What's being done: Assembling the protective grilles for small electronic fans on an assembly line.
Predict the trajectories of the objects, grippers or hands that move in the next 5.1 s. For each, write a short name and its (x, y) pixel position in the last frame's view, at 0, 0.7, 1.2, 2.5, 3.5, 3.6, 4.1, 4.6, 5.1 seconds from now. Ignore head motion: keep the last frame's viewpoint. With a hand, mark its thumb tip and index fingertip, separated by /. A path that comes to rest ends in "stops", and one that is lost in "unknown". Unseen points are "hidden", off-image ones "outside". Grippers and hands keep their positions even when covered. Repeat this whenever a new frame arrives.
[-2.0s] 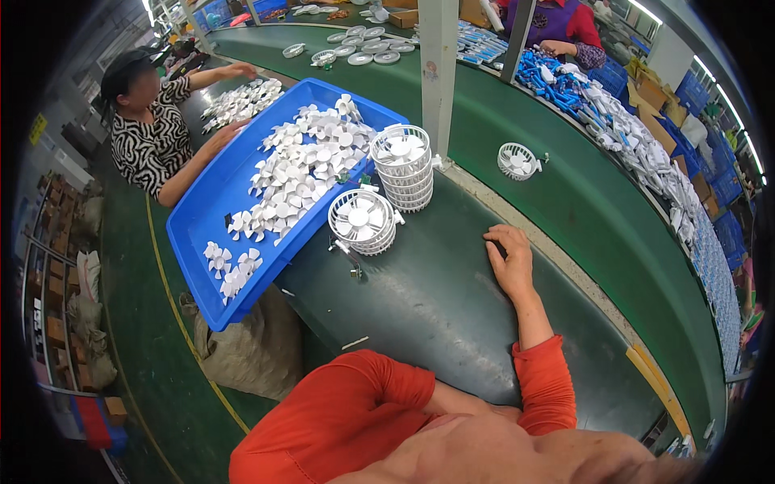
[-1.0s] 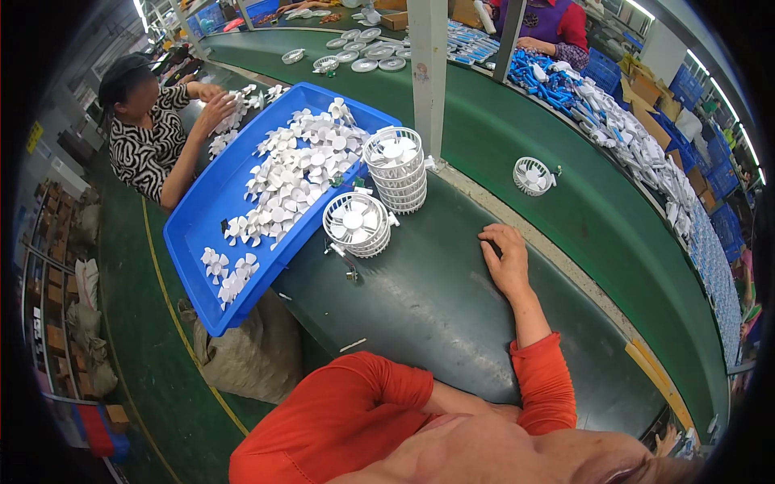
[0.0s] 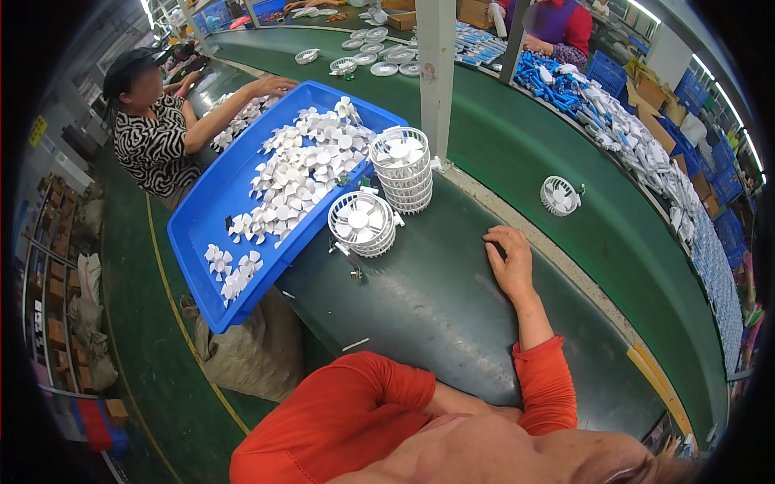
white fan head with blades: (559, 196) (559, 196) (559, 196) (499, 217) (471, 232) stops

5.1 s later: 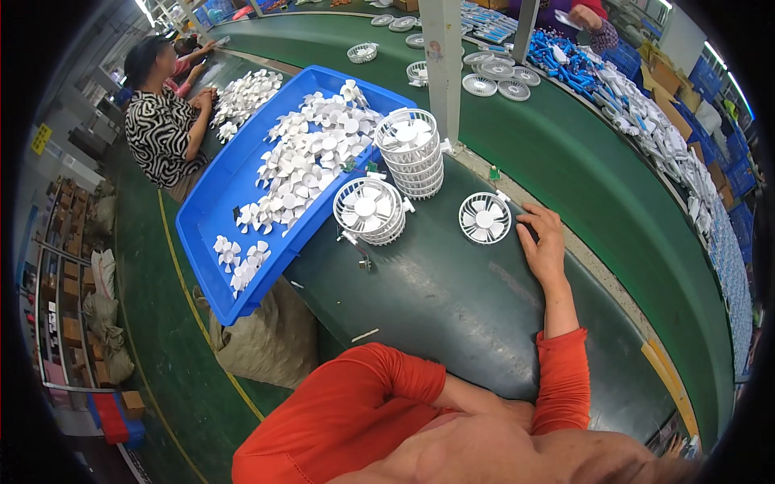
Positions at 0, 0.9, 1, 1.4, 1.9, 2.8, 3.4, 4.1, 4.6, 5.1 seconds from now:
left hand: (515, 441)/(529, 439) (510, 440)/(525, 438) (506, 439)/(522, 436) (504, 432)/(514, 431) (498, 196)/(505, 173) (489, 200)/(494, 197) (478, 202)/(484, 198) (483, 200)/(487, 197) (492, 205)/(498, 200) (491, 199)/(493, 196)

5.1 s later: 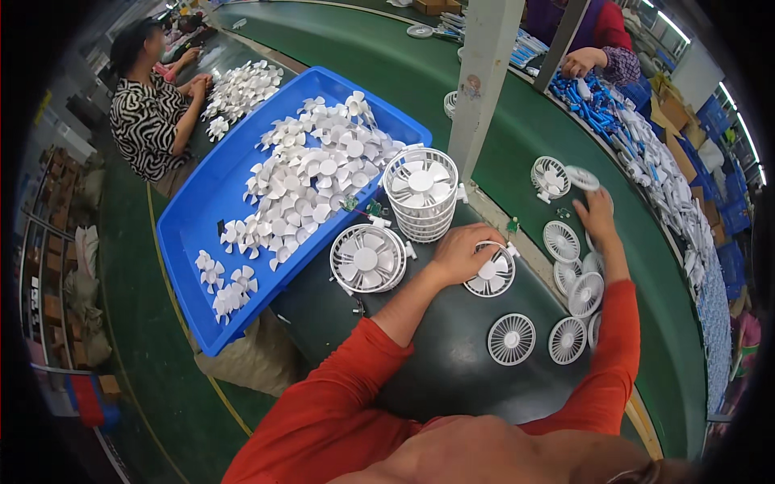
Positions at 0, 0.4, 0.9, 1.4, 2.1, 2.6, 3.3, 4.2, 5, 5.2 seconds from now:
white fan head with blades: (550, 177) (550, 177) (550, 177) (550, 177) (550, 177) (550, 177) (630, 279) (580, 277) (560, 292) (559, 295)
round white fan grille: hidden hidden (564, 243) (555, 254) (556, 373) stops
round white fan grille: hidden hidden hidden hidden (611, 305) (601, 295) (598, 294) (567, 355) (558, 352) (559, 353)
left hand: (497, 248)/(499, 245) (497, 249)/(501, 244) (491, 246)/(495, 242) (495, 244)/(498, 240) (489, 239)/(494, 234) (475, 233)/(480, 227) (603, 239)/(620, 238) (557, 232)/(567, 232) (549, 237)/(579, 240) (551, 244)/(579, 246)
right hand: (575, 204)/(583, 186) (591, 259)/(595, 252) (579, 255)/(583, 239) (551, 259)/(562, 246) (628, 314)/(643, 304) (599, 310)/(608, 296) (580, 285)/(595, 278) (553, 363)/(572, 344) (549, 347)/(573, 329) (550, 349)/(574, 330)

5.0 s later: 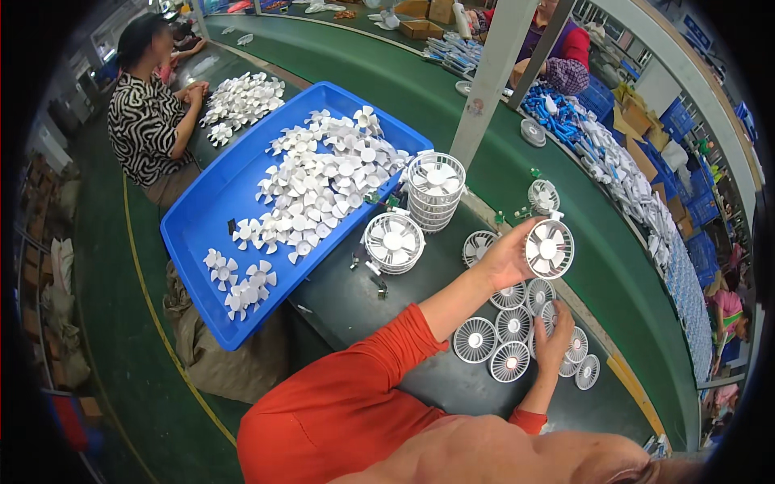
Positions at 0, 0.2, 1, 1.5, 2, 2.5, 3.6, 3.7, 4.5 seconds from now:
white fan head with blades: (549, 249) (548, 256) (544, 268) (544, 291) (567, 299) (615, 299) (652, 329) stops
white fan head with blades: (544, 196) (544, 196) (544, 196) (544, 196) (544, 196) (544, 196) (564, 294) stops
round white fan grille: (547, 319) (549, 320) (554, 318) (553, 297) (559, 297) hidden hidden hidden hidden
round white fan grille: hidden hidden hidden (573, 344) (573, 344) (573, 344) (560, 298) (560, 296) (565, 287)
left hand: (532, 220)/(555, 222) (533, 226)/(555, 227) (535, 236)/(553, 245) (538, 262)/(551, 270) (547, 298)/(551, 272) (573, 274)/(574, 249) (554, 259)/(563, 265) (551, 256)/(563, 266) (561, 299)/(557, 265)
right hand: (538, 320)/(557, 303) (539, 321)/(557, 303) (542, 324)/(563, 303) (525, 300)/(556, 275) (561, 293)/(551, 271) (599, 283)/(616, 279) (538, 309)/(574, 278) (535, 307)/(571, 276) (577, 296)/(559, 270)

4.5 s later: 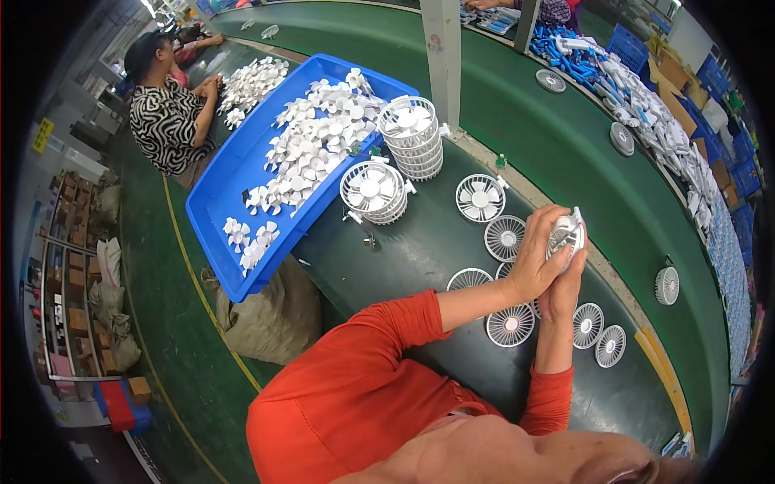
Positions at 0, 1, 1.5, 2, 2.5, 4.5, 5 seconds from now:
white fan head with blades: (480, 198) (480, 198) hidden hidden hidden (538, 216) (534, 224)
white fan head with blades: (566, 236) (564, 238) (646, 265) (673, 315) stops
round white fan grille: (621, 138) (621, 138) (621, 138) (656, 169) (627, 132) hidden hidden
round white fan grille: (550, 80) (550, 80) (550, 80) (550, 80) (550, 80) (549, 222) (549, 223)
left hand: (569, 251)/(563, 210) (555, 240)/(563, 217) (509, 193)/(509, 170) (512, 200)/(510, 181) (503, 195)/(503, 176) (540, 175)/(561, 185) (537, 183)/(547, 182)
right hand: (590, 249)/(573, 218) (566, 252)/(574, 220) (640, 253)/(660, 246) (640, 171)/(662, 168) (610, 135)/(626, 130) (557, 219)/(588, 188) (552, 238)/(565, 192)

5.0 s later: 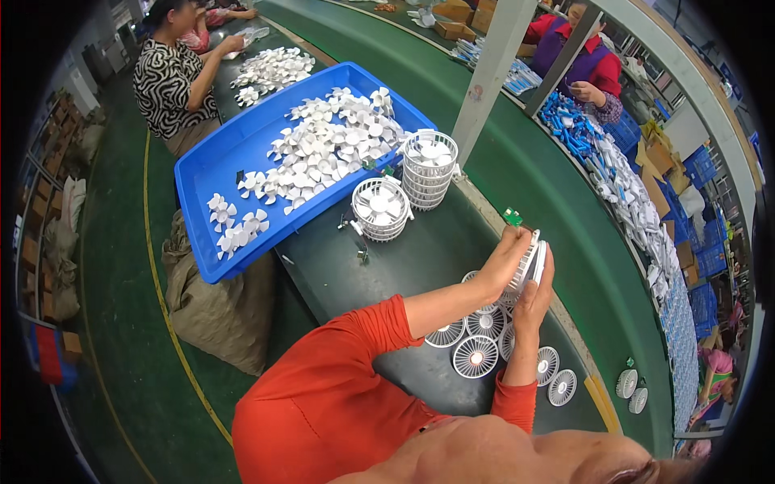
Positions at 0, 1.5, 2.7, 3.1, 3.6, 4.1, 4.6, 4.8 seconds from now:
white fan head with blades: (521, 266) (537, 269) (613, 313) stops
white fan head with blades: (379, 203) (379, 203) (372, 202) (398, 212) (440, 230) (472, 273) (461, 274) (467, 268)
round white fan grille: hidden hidden (496, 268) (499, 265) (493, 279) (498, 274) (477, 280) (478, 273)
left hand: (523, 234)/(530, 235) (545, 281)/(546, 254) (366, 182)/(360, 178) (392, 186)/(395, 179) (426, 208)/(441, 203) (465, 242)/(485, 240) (445, 255)/(465, 246) (456, 261)/(463, 241)
right hand: (532, 281)/(545, 246) (555, 285)/(533, 262) (488, 294)/(507, 262) (486, 286)/(510, 254) (494, 287)/(500, 272) (492, 279)/(514, 249) (451, 303)/(488, 251) (467, 288)/(487, 248)

